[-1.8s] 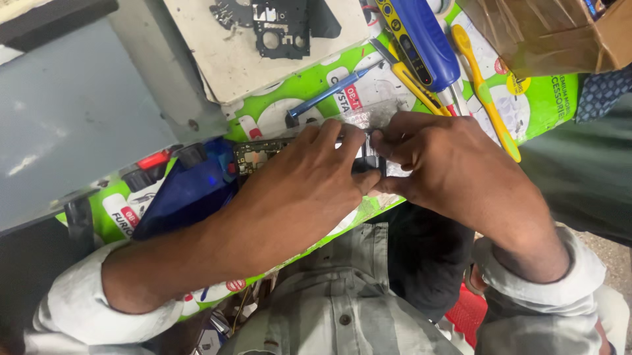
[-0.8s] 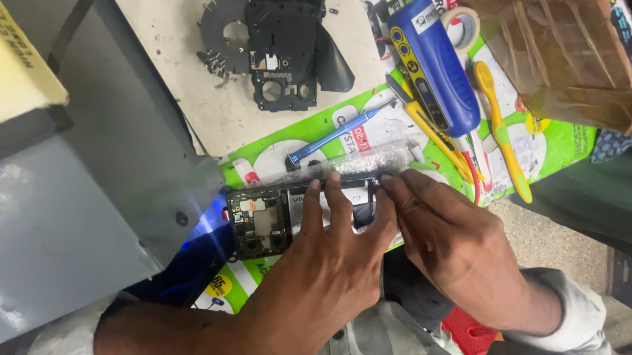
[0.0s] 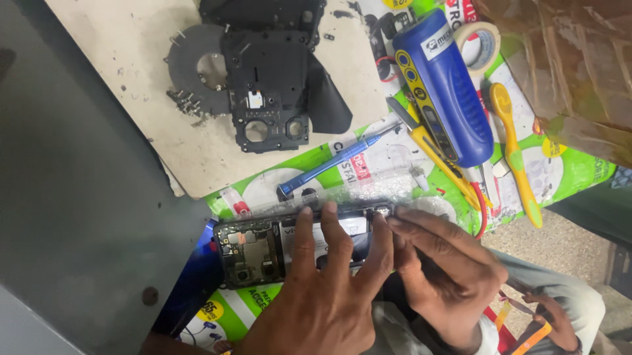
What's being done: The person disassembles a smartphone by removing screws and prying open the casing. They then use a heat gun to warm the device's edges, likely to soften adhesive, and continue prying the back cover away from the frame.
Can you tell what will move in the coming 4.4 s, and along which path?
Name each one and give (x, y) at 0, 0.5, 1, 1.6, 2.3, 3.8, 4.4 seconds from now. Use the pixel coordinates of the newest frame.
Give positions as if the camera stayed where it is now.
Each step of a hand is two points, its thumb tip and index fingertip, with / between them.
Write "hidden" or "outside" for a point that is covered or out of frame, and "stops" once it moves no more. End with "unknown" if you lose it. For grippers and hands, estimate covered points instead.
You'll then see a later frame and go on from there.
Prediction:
blue precision screwdriver: (334, 161) (334, 161) (334, 161) (334, 161) (334, 161) (512, 198) (495, 202)
opened Vivo smartphone: (304, 245) (309, 243) (321, 246) (322, 239) (317, 234) stops
left hand: (372, 299)/(360, 250) (344, 295)/(328, 269) (349, 282)/(366, 246) (348, 282)/(370, 250) (338, 287)/(336, 259) (353, 292)/(347, 261) (351, 290)/(346, 262)
right hand: (400, 240)/(404, 219) (548, 244)/(556, 233) (454, 209)/(469, 205) (425, 206)/(423, 203) (405, 192)/(400, 176) (452, 186)/(466, 180) (439, 192)/(524, 184)

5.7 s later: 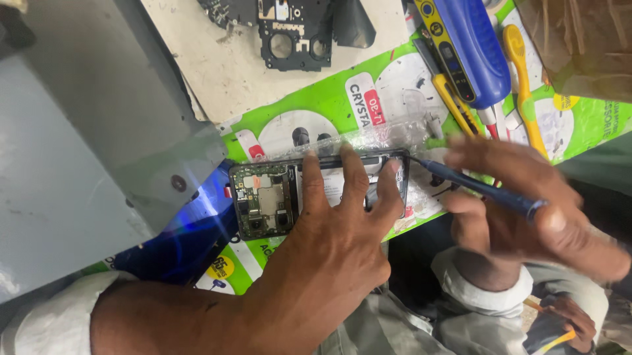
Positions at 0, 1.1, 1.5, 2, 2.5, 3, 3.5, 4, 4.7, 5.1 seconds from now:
blue precision screwdriver: (479, 186) (479, 184) (583, 179) (583, 178) (493, 8) outside outside outside outside (355, 137)
black motherboard cover plate: (296, 28) (296, 28) (296, 28) (296, 28) (296, 28) (296, 28) (296, 28) outside (550, 228) (317, 209)
left hand: (346, 249)/(341, 227) (349, 248)/(347, 229) (345, 240)/(332, 218) (356, 254)/(333, 233) (360, 248)/(354, 234) (362, 246)/(353, 233) (361, 248)/(352, 232) (362, 241)/(356, 218) (348, 249)/(389, 181) (276, 267)/(204, 212)
right hand: (482, 197)/(458, 166) (525, 205)/(491, 157) (594, 185)/(624, 184) (619, 197)/outside (444, 43)/outside unknown

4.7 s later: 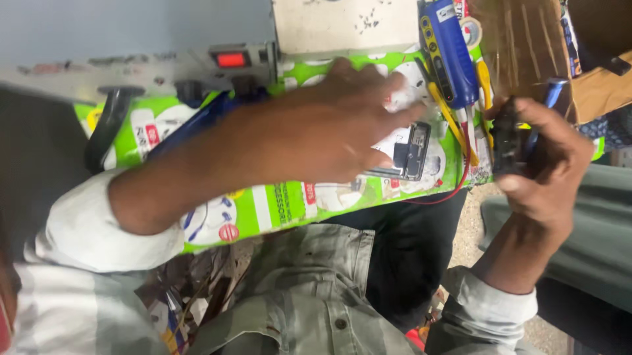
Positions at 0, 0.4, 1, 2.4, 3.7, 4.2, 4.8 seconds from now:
blue precision screwdriver: (547, 106) (382, 99) (324, 96) (375, 128) (344, 97) (349, 105) (336, 110)
black motherboard cover plate: (510, 140) (354, 137) (303, 139) (328, 135) (320, 136) (319, 138) (328, 142)
opened Vivo smartphone: (367, 141) (367, 141) (342, 138) (367, 137) (363, 134) (360, 134) (362, 140)
left hand: (374, 170)/(414, 110) (308, 188)/(303, 85) (306, 180)/(273, 81) (304, 180)/(316, 139) (306, 180)/(313, 145) (296, 172)/(311, 145) (307, 160)/(315, 148)
right hand: (493, 174)/(515, 94) (351, 171)/(347, 102) (309, 169)/(298, 99) (369, 154)/(343, 137) (340, 134)/(332, 117) (343, 166)/(333, 114) (328, 169)/(327, 123)

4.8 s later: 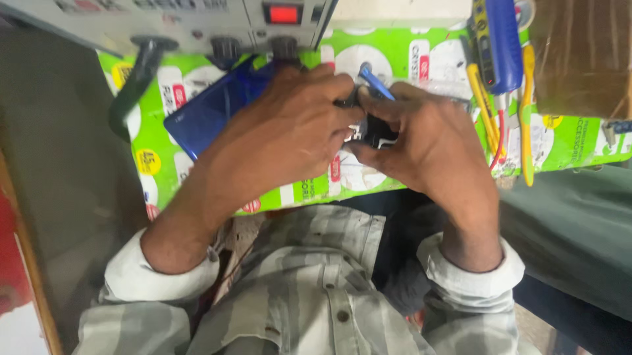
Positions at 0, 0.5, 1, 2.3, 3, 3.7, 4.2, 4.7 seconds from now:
blue precision screwdriver: (380, 87) outside hidden hidden hidden (558, 135) (550, 162) (509, 170)
black motherboard cover plate: (365, 120) (387, 123) (388, 126) (395, 124) (398, 128) (393, 124) (394, 125) (401, 126)
opened Vivo smartphone: (400, 124) (409, 121) (409, 124) (412, 119) (408, 120) (417, 127) (426, 129) (412, 131)
left hand: (343, 137)/(352, 125) (364, 130)/(361, 128) (363, 121)/(353, 126) (366, 121)/(361, 125) (372, 128)/(360, 128) (366, 142)/(352, 135) (372, 157)/(361, 140) (365, 148)/(355, 142)
right hand: (360, 150)/(367, 100) outside outside outside outside (543, 127)/outside (523, 159)/(603, 175) (448, 165)/(466, 160)

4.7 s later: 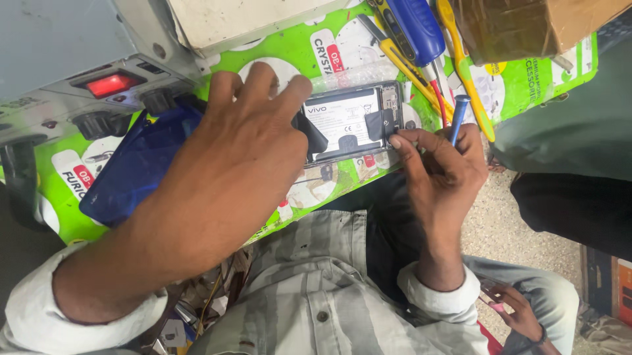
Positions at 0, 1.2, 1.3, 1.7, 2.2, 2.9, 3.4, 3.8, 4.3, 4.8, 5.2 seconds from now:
blue precision screwdriver: (457, 123) (441, 76) (440, 73) (442, 72) (436, 59) (479, 85) (469, 88) (457, 118) (452, 104) (453, 102) (452, 116)
black motherboard cover plate: (308, 133) (309, 143) (309, 142) (312, 142) (310, 141) (311, 148) stops
opened Vivo smartphone: (332, 126) (325, 140) (323, 139) (326, 138) (323, 135) (330, 138) stops
left hand: (279, 171)/(267, 169) (272, 191)/(260, 184) (272, 188)/(261, 182) (273, 188)/(262, 184) (274, 180)/(268, 166) (284, 190)/(283, 175) (280, 186)/(277, 172) (283, 184)/(280, 167) (283, 187)/(283, 169) (287, 185)/(282, 172) (281, 187)/(279, 171)
right hand: (393, 140)/(409, 128) (392, 105)/(400, 102) (393, 104)/(400, 102) (396, 107)/(399, 101) (399, 102)/(404, 82) (417, 88)/(433, 77) (411, 95)/(431, 80) (451, 130)/(514, 117) (436, 120)/(487, 78) (449, 122)/(520, 86) (458, 129)/(505, 93)

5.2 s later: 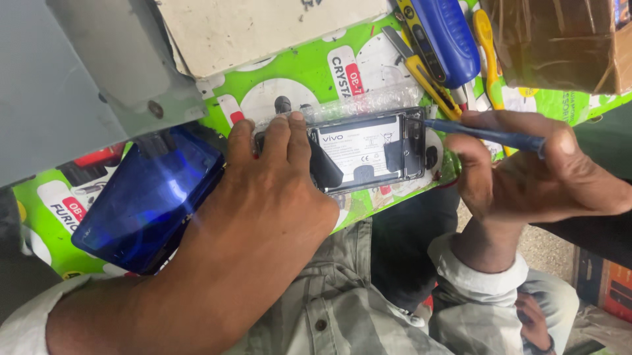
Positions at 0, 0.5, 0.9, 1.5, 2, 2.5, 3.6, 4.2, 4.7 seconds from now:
blue precision screwdriver: (482, 134) (483, 123) (483, 115) (448, 133) (444, 131) (440, 134) (463, 131) outside outside
left hand: (284, 207)/(283, 187) (282, 202)/(281, 178) (288, 203)/(283, 183) (278, 206)/(277, 187) (282, 205)/(281, 187) (286, 208)/(285, 186) (282, 208)/(279, 179) (291, 203)/(288, 169) (296, 198)/(290, 174)
right hand: (484, 144)/(553, 122) (466, 144)/(514, 107) (416, 151)/(450, 99) (394, 186)/(419, 111) (393, 177)/(414, 108) (400, 158)/(411, 117) (443, 129)/(433, 107) outside outside

